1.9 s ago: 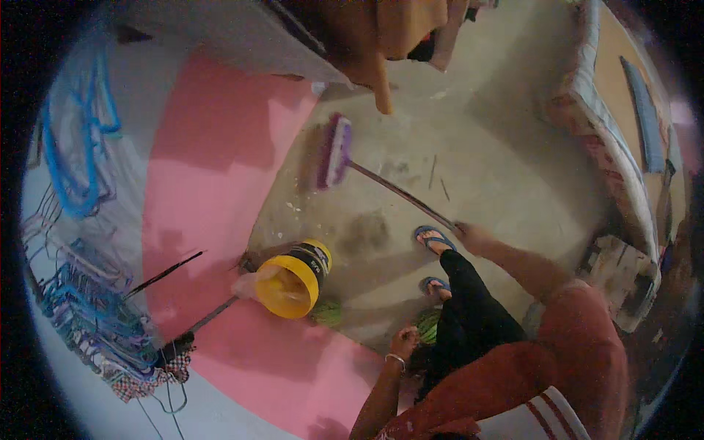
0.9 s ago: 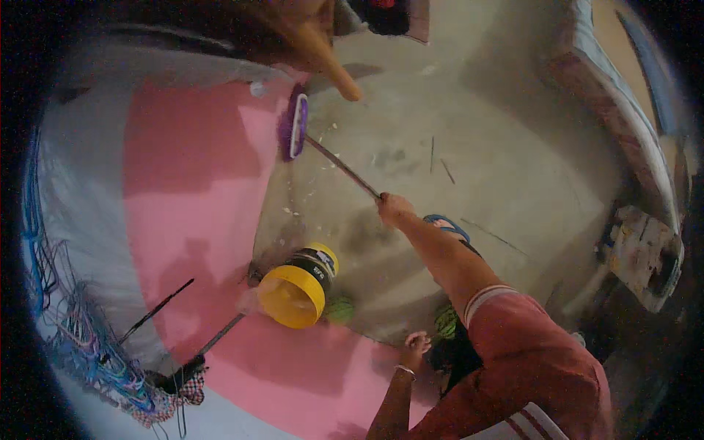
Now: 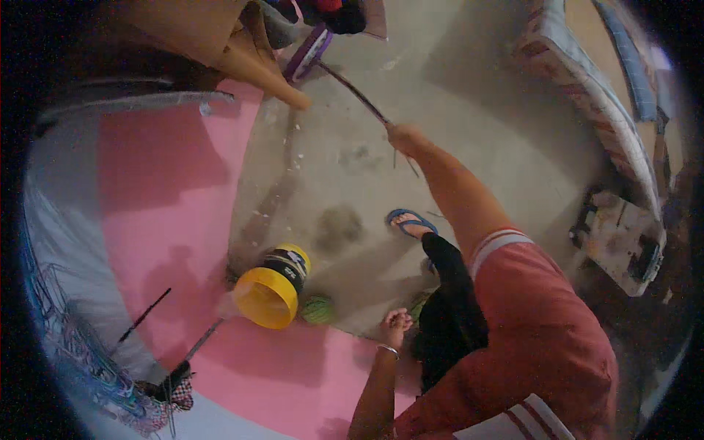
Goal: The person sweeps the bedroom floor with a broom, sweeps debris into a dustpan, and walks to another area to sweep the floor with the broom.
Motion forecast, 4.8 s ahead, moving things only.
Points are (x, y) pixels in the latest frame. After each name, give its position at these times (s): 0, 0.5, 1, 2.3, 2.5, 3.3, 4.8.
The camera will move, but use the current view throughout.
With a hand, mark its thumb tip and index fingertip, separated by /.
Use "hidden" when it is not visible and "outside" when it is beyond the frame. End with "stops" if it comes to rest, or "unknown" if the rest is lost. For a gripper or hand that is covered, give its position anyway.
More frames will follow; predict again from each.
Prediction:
purple broom with metal handle: (315, 59) (408, 180) (393, 296) (456, 113) (492, 22) (587, 212) (586, 88)
left hand: (404, 314)/(405, 313) (439, 332)/(441, 334) (479, 355)/(478, 354) (521, 280)/(518, 279) (518, 255)/(516, 252) (359, 130)/(354, 134) (371, 93)/(367, 96)
right hand: (392, 136)/(399, 147) (522, 270)/(528, 274) (445, 239)/(444, 232) (534, 82)/(535, 79) (567, 42)/(569, 39) (547, 264)/(543, 272) (578, 159)/(574, 174)

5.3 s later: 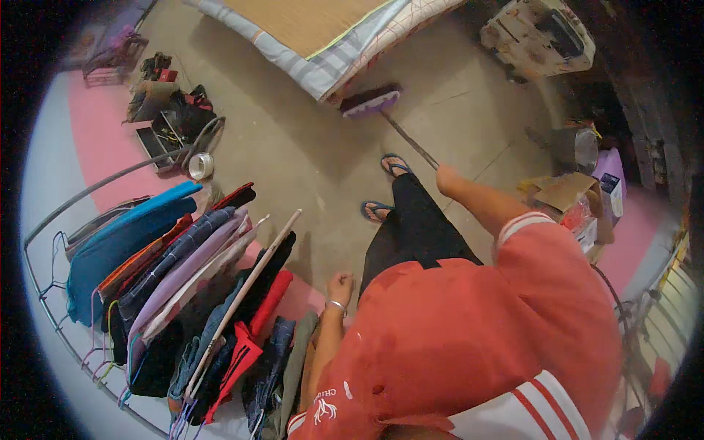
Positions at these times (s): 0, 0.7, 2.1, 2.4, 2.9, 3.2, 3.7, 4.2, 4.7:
purple broom with metal handle: (377, 107) (339, 143) (420, 104) (495, 64) (438, 42) (458, 16) (439, 39) (393, 90) (388, 97)
left hand: (350, 278)/(350, 276) (355, 286)/(355, 285) (353, 258)/(355, 264) (372, 247)/(372, 252) (421, 175)/(421, 176) (410, 192)/(408, 198) (423, 208)/(424, 210) (421, 220)/(424, 221) (401, 246)/(404, 244)
right hand: (441, 176)/(443, 176) (386, 218)/(390, 216) (476, 185)/(478, 190) (462, 95)/(461, 100) (489, 138)/(494, 142) (481, 105)/(484, 108) (432, 59)/(435, 62) (428, 115)/(427, 110) (426, 131)/(427, 127)

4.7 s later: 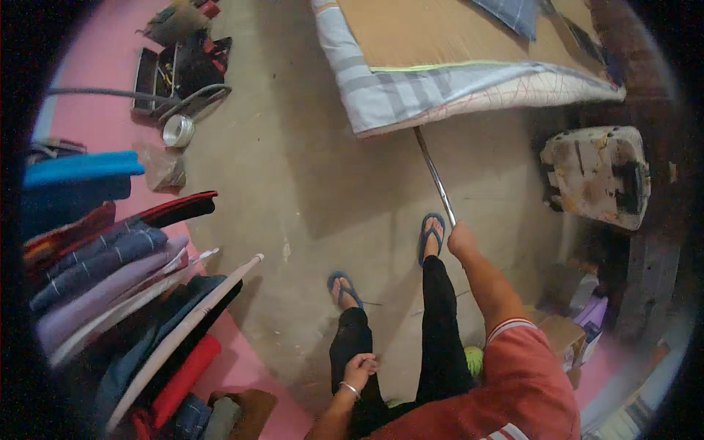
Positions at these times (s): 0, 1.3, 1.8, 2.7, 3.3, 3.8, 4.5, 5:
purple broom with metal handle: (432, 170) (408, 226) (213, 166) (175, 163) (144, 157) (169, 95) (187, 48) (224, 25)
left hand: (371, 360)/(374, 358) (320, 353)/(322, 351) (248, 361)/(252, 360) (269, 282)/(276, 282) (240, 234)/(251, 240) (249, 212)/(257, 213) (223, 175)/(232, 179) (194, 121)/(200, 125)
right hand: (456, 234)/(459, 230) (469, 359)/(474, 365) (229, 219)/(238, 222) (235, 113)/(240, 113) (225, 120)/(231, 114) (232, 84)/(238, 84) (241, 47)/(247, 52) (284, 14)/(290, 14)

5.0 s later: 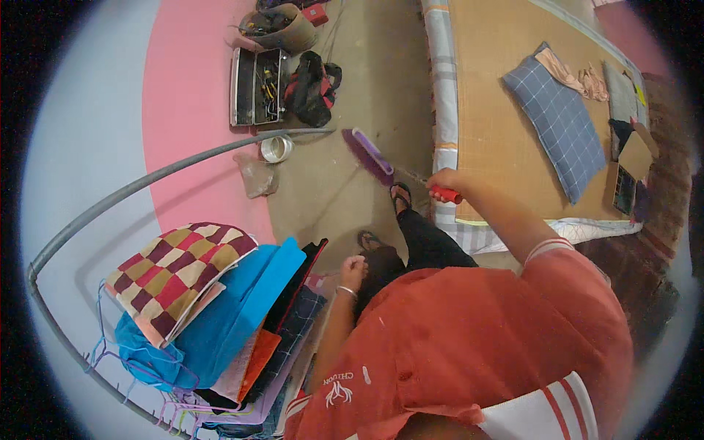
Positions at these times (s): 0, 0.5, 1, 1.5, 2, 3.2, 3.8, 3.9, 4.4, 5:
purple broom with metal handle: (375, 157) (366, 128) (382, 152) (367, 84) (354, 23) outside (319, 25) (328, 58) outside outside
left hand: (362, 260)/(363, 259) (343, 219)/(345, 220) (297, 173)/(297, 178) (273, 187)/(273, 191) (275, 166)/(276, 169) (305, 120)/(308, 122) (300, 192)/(304, 195) (308, 196)/(313, 200) (356, 65)/(357, 69) (347, 58)/(349, 63)
right hand: (425, 191)/(430, 194) (414, 166)/(419, 171) (380, 218)/(378, 225) (330, 88)/(333, 90) (350, 111)/(345, 118) (307, 12)/(307, 12) (399, 55)/(407, 55) (409, 69)/(416, 67) outside outside/(407, 0)

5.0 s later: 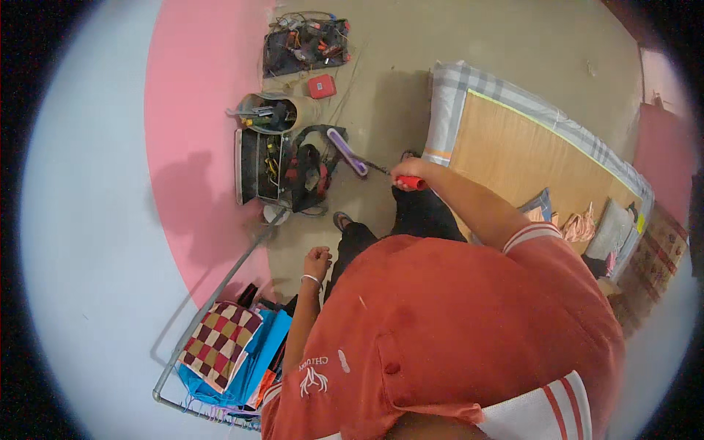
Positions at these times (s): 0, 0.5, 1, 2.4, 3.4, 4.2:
purple broom with metal handle: (351, 154) (355, 100) (352, 67) outside outside outside
left hand: (326, 251)/(328, 251) (336, 226)/(336, 225) (296, 172)/(297, 170) (318, 110)/(317, 112) (295, 35)/(293, 39) (336, 21)/(331, 23)
right hand: (393, 180)/(397, 182) (417, 128)/(420, 130) (413, 119)/(418, 124) (456, 23)/(458, 27) outside/(467, 2) (520, 49)/(521, 55)

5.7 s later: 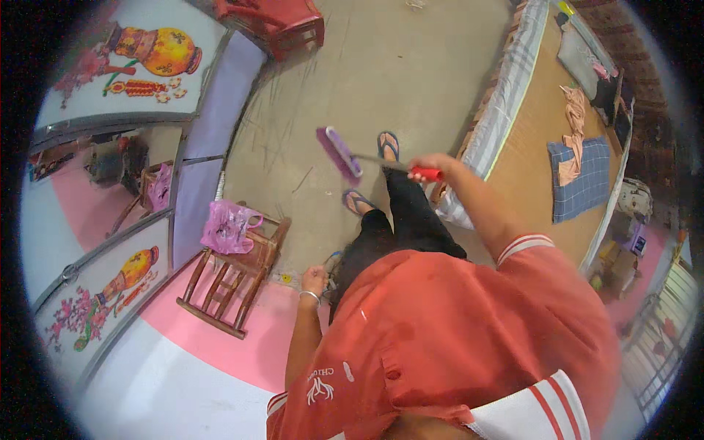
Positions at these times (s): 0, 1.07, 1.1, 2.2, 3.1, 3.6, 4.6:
purple broom with metal handle: (344, 155) (305, 84) (314, 76) (401, 20) (417, 81) (450, 43) outside
left hand: (324, 269)/(324, 270) (341, 249)/(340, 254) (341, 245)/(339, 250) (303, 126)/(300, 135) (277, 29)/(274, 33) (285, 19)/(281, 22) outside
right hand: (408, 168)/(412, 173) (368, 105)/(371, 109) (383, 97)/(387, 101) (425, 64)/(427, 67) (360, 71)/(362, 74) (388, 67)/(385, 72) (430, 8)/(431, 10)

